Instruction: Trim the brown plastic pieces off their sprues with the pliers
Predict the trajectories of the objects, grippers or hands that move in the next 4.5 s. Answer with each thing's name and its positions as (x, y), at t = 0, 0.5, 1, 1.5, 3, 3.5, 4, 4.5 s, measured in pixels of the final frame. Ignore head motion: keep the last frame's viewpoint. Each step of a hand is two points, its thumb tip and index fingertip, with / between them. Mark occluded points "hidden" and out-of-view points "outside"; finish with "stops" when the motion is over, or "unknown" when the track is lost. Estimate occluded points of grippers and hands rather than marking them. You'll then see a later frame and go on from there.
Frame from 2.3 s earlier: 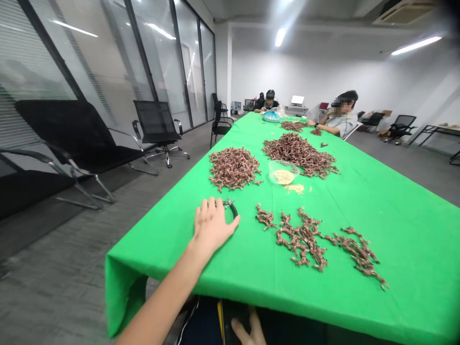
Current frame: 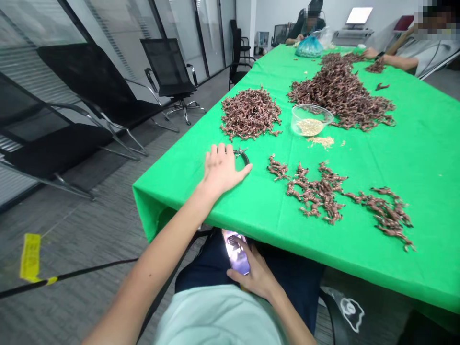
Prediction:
smartphone: (236, 252) (241, 257) (241, 256) (240, 259) stops
left hand: (250, 166)/(233, 153) (250, 166)/(233, 153) (250, 166)/(234, 152) (251, 167)/(235, 152) (249, 170)/(241, 154) stops
right hand: (232, 274)/(238, 239) (244, 274)/(245, 238) (245, 267)/(247, 236) (239, 267)/(246, 235) (237, 273)/(241, 238) (240, 270)/(247, 238) (247, 265)/(244, 243) (246, 267)/(245, 243)

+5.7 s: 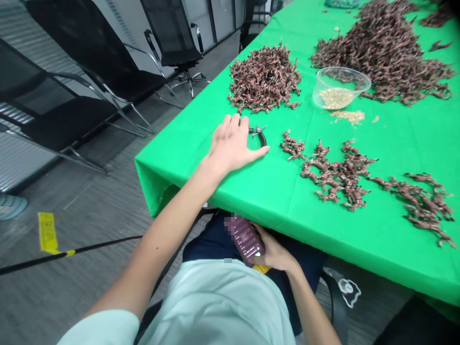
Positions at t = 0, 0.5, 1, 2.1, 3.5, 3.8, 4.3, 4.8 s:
right hand: (250, 261)/(250, 222) (246, 260)/(249, 221) (243, 257)/(248, 221) (242, 245)/(247, 219) (246, 254)/(240, 236) (246, 253)/(242, 231) (242, 249)/(243, 220) (242, 249)/(243, 219)

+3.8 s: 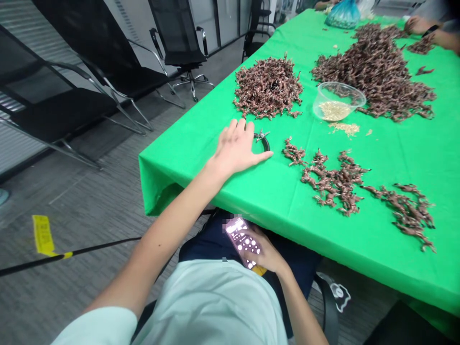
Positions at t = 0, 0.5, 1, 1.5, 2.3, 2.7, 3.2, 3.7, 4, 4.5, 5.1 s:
right hand: (244, 254)/(241, 232) (240, 250)/(242, 221) (240, 250)/(242, 221) (239, 250)/(242, 220) (240, 250)/(248, 219) (239, 251)/(248, 219) (244, 237)/(246, 221) (251, 230)/(247, 225) (254, 230)/(250, 227) (251, 231)/(247, 226) (254, 229)/(254, 222)

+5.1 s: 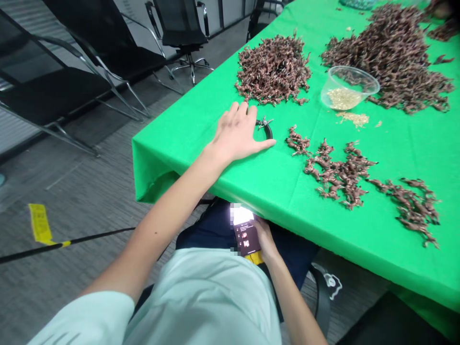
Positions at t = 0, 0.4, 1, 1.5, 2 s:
right hand: (252, 220)/(252, 214) (255, 220)/(255, 213) (255, 220)/(255, 214) (258, 219)/(254, 216) (238, 228)/(252, 213)

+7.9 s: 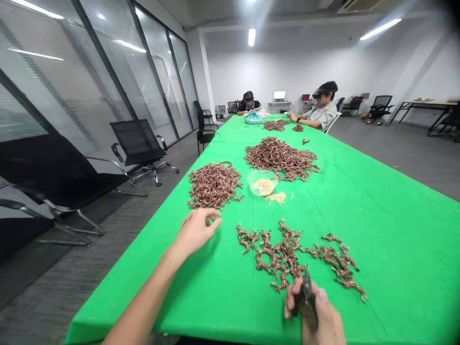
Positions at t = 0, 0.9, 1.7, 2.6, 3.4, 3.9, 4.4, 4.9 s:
black-handled pliers: (307, 291) hidden (257, 235) (256, 237) (259, 235) (262, 231) (256, 233) (257, 237)
small brown plastic piece: (240, 230) (246, 218) (238, 229) (240, 230) (245, 229) (239, 222) (241, 223) (241, 227)
left hand: (222, 222)/(222, 220) (248, 214)/(247, 213) (240, 229)/(237, 222) (242, 233)/(242, 226) (247, 231)/(248, 226) (244, 228)/(238, 225) (246, 230)/(237, 224) (248, 238)/(239, 228)

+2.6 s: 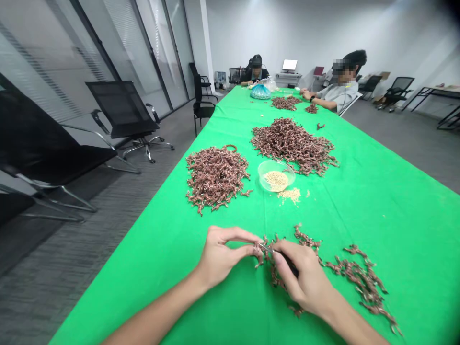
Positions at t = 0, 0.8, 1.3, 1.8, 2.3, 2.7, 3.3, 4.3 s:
black-handled pliers: (277, 255) (281, 253) (285, 247) (278, 251) (278, 256) (286, 254) (295, 234) (309, 223)
small brown plastic piece: (258, 248) (263, 244) (256, 235) (259, 237) (260, 245) (260, 236) hidden hidden
left hand: (261, 252)/(260, 243) (268, 250)/(265, 238) (264, 245)/(253, 236) (267, 250)/(253, 237) (271, 263)/(257, 245) (262, 244)/(260, 238) (226, 171)/(223, 168) (267, 267)/(270, 244)
right hand: (275, 258)/(274, 263) (276, 252)/(279, 268) (284, 250)/(280, 252) (276, 253)/(275, 242) (274, 260)/(275, 245) (284, 254)/(281, 243) (295, 237)/(288, 234) (317, 222)/(301, 225)

